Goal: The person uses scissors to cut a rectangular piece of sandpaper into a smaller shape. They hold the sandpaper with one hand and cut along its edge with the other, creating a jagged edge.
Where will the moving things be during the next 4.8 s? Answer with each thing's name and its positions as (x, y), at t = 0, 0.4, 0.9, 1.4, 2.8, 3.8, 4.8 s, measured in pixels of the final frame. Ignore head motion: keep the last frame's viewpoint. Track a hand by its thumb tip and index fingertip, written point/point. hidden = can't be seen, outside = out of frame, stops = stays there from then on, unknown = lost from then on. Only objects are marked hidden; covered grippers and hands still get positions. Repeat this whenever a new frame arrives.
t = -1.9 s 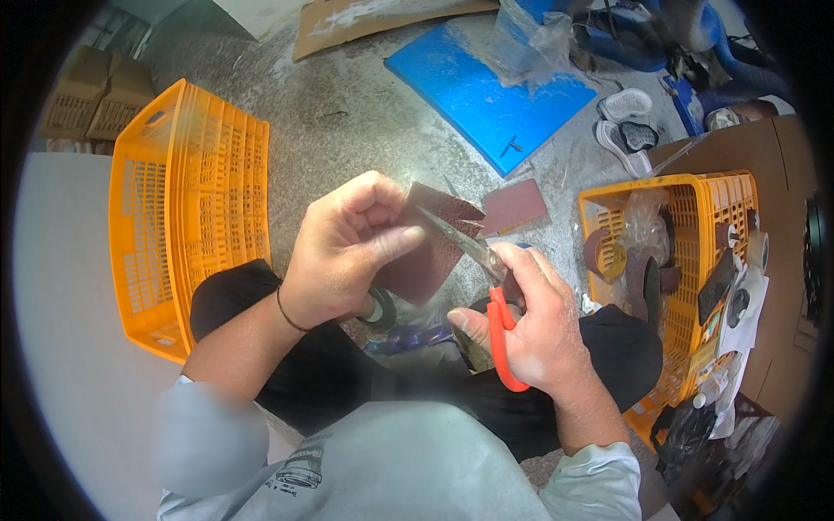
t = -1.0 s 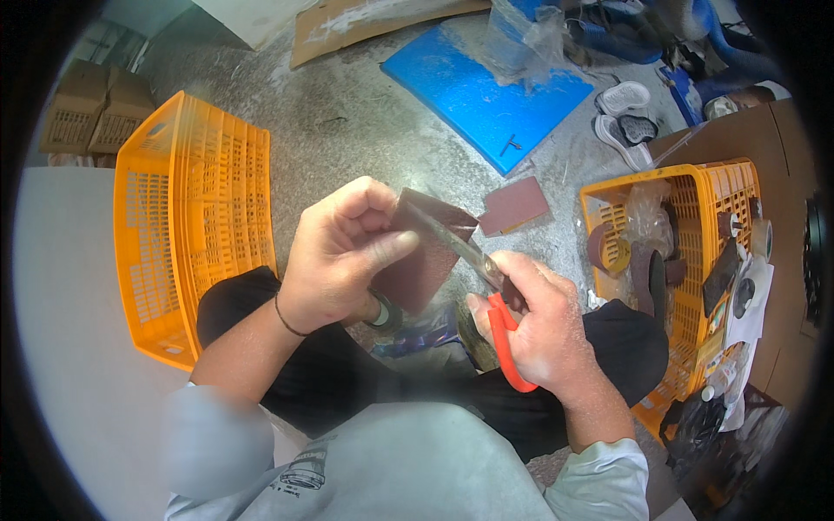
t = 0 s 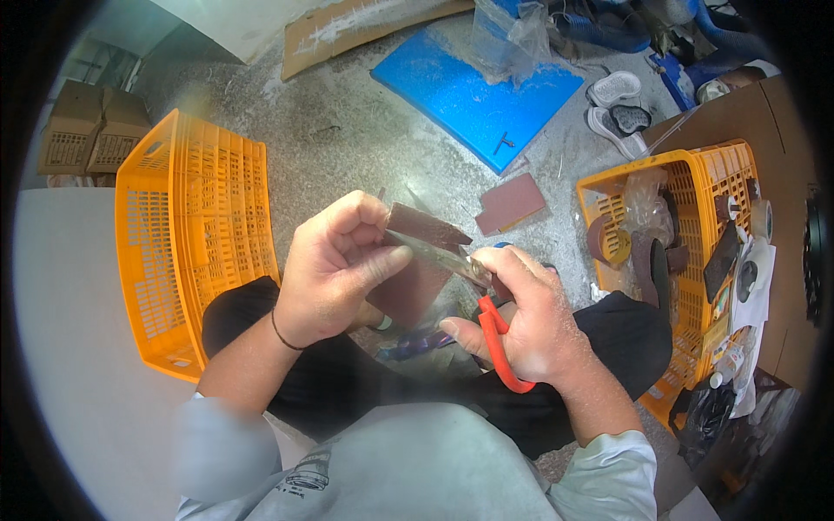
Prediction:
reddish-brown sandpaper strip: (417, 268) (414, 266) (417, 274) (417, 272) (433, 283) (447, 274) (374, 206)
scissors with red and blue handles: (481, 283) (481, 284) (479, 287) (478, 287) (550, 235) (565, 219) (537, 232)
left hand: (404, 259)/(392, 234) (401, 256)/(387, 235) (403, 265)/(390, 240) (402, 265)/(389, 240) (423, 265)/(429, 233) (433, 261)/(438, 234) (340, 208)/(348, 190)
right hand: (450, 328)/(472, 263) (458, 313)/(471, 267) (454, 324)/(469, 268) (452, 326)/(468, 268) (501, 277)/(515, 212) (534, 241)/(549, 191) (552, 277)/(496, 216)

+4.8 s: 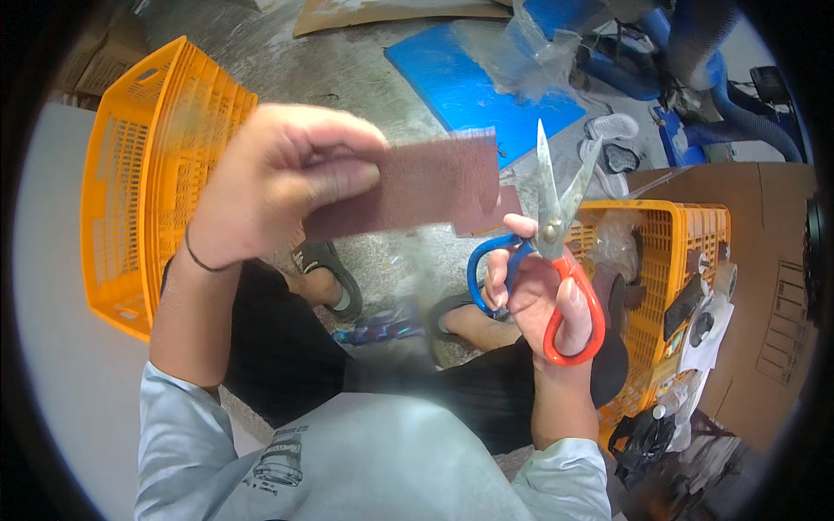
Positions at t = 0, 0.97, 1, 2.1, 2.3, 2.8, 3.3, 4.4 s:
scissors with red and blue handles: (553, 247) (477, 281) (477, 281) (465, 280) (461, 279) (461, 278) (459, 276) (472, 277)
left hand: (369, 178)/(382, 161) (379, 183)/(388, 161) (379, 183)/(387, 161) (370, 179)/(381, 163) (372, 178)/(382, 161) (368, 180)/(377, 159) (366, 183)/(374, 162) (392, 190)/(399, 178)
right hand: (564, 291)/(510, 223) (447, 321)/(453, 273) (447, 321)/(452, 273) (430, 318)/(460, 267) (425, 316)/(459, 260) (426, 319)/(462, 263) (425, 315)/(458, 260) (434, 307)/(458, 265)

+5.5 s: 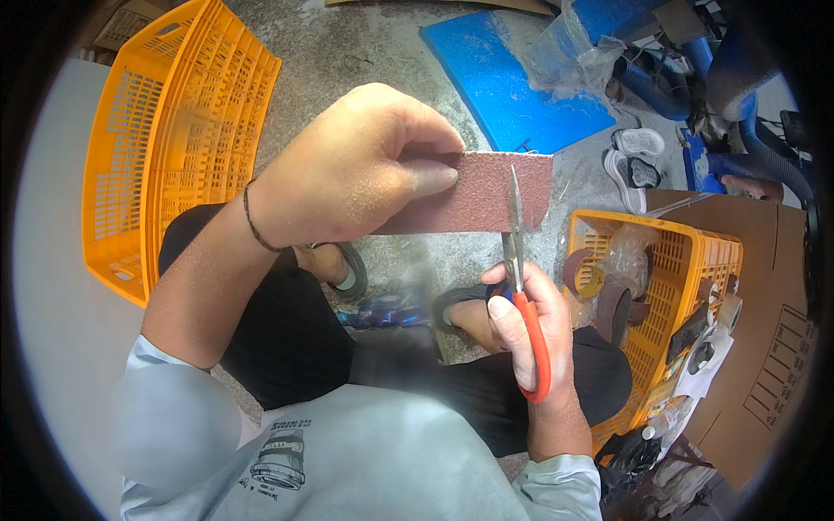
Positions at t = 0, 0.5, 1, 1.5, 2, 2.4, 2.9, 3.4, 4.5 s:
reddish-brown sandpaper strip: (464, 193) (463, 193) (463, 204) (462, 203) (461, 210) (459, 209) (480, 173) (486, 191) (485, 191)
left hand: (445, 178)/(452, 168) (449, 179)/(456, 168) (448, 186)/(452, 180) (446, 193)/(451, 182) (448, 198)/(453, 185) (445, 196)/(448, 184) (442, 202)/(447, 161) (452, 211)/(470, 158) (449, 209)/(471, 156)
right hand: (487, 306)/(489, 276) (487, 304)/(488, 277) (488, 305)/(489, 280) (486, 303)/(485, 279) (486, 304)/(486, 285) (482, 309)/(483, 280) (470, 301)/(513, 255) (478, 295)/(525, 252) (479, 296)/(519, 251)

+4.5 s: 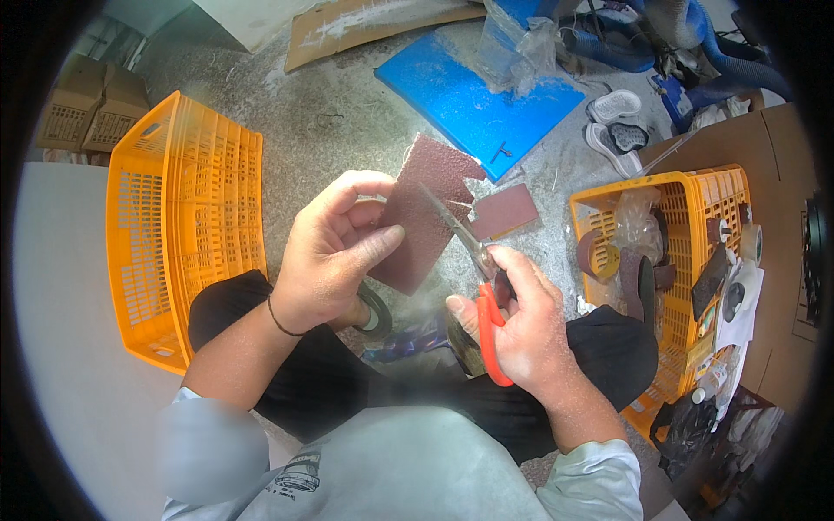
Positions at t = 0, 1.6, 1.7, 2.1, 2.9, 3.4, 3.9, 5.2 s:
reddish-brown sandpaper strip: (422, 212) (420, 227) (422, 228) (424, 231) (421, 236) (424, 236) (426, 245) (427, 211)
scissors with red and blue handles: (485, 275) (481, 281) (481, 283) (483, 285) (478, 279) (481, 282) (477, 285) (554, 246)
left hand: (396, 237)/(400, 187) (391, 246)/(398, 199) (391, 249)/(399, 201) (395, 249)/(403, 204) (393, 251)/(402, 208) (394, 254)/(404, 209) (400, 264)/(402, 212) (394, 224)/(406, 188)
right hand: (452, 305)/(482, 255) (452, 309)/(478, 266) (449, 314)/(476, 265) (452, 312)/(478, 268) (447, 314)/(473, 265) (456, 303)/(473, 275) (455, 309)/(470, 271) (499, 285)/(524, 227)

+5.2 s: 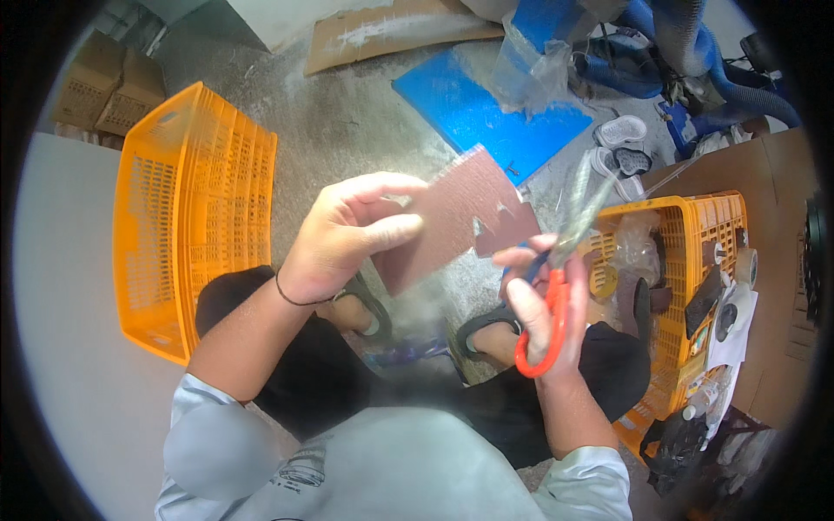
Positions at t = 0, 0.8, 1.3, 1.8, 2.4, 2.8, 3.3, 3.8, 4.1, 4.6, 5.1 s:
reddish-brown sandpaper strip: (446, 219) (450, 242) (477, 273) (396, 158) (422, 206) (434, 207) (435, 207) (442, 208) (443, 214) stops
scissors with red and blue handles: (558, 258) (591, 247) (596, 246) (503, 293) (487, 286) (483, 281) (487, 281) stops
left hand: (415, 228)/(428, 196) (421, 238)/(432, 215) (441, 270)/(445, 252) (356, 164)/(368, 142) (393, 205)/(407, 185) (398, 205)/(410, 183) (398, 207)/(409, 183) (403, 209)/(413, 190) (410, 217)/(421, 190) stops
right hand: (507, 291)/(532, 239) (546, 265)/(574, 222) (533, 267)/(571, 226) (470, 342)/(482, 274) (460, 326)/(466, 283) (461, 311)/(465, 282) (448, 317)/(471, 276) (453, 312)/(473, 277) (461, 317)/(467, 277) (450, 322)/(480, 275) (458, 324)/(474, 281)

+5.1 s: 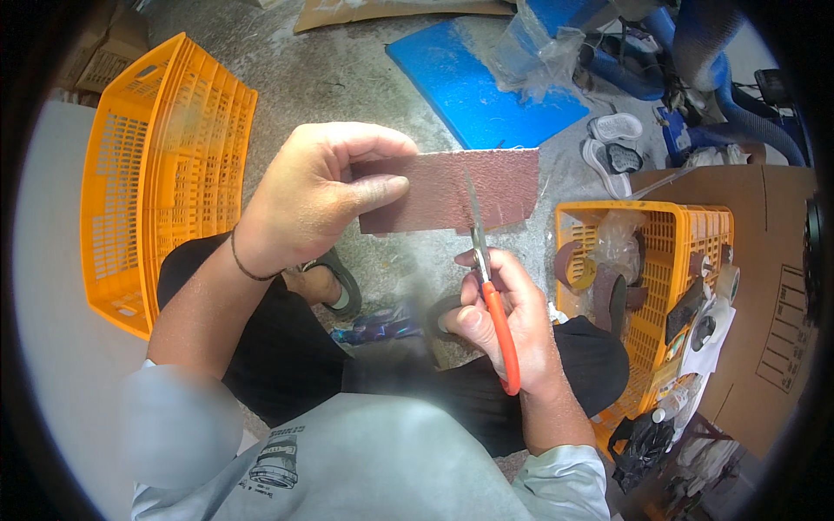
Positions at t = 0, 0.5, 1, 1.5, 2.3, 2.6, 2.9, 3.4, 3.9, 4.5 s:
reddish-brown sandpaper strip: (447, 191) (441, 189) (442, 189) (446, 196) (438, 197) (443, 204) (441, 204) (440, 204) (439, 210) (437, 212)
left hand: (402, 190)/(419, 164) (398, 186)/(412, 155) (393, 189)/(408, 164) (400, 193)/(415, 171) (406, 194)/(423, 170) (407, 203)/(424, 179) (407, 202)/(425, 180) (407, 200)/(421, 177) (409, 207)/(424, 181) (404, 213)/(417, 192)
right hand: (446, 316)/(463, 268) (445, 315)/(465, 261) (431, 307)/(466, 258) (440, 307)/(463, 262) (458, 296)/(463, 274) (455, 302)/(461, 274) (458, 294)/(464, 278) (457, 299)/(460, 275) (458, 295)/(460, 275) (451, 305)/(456, 275)

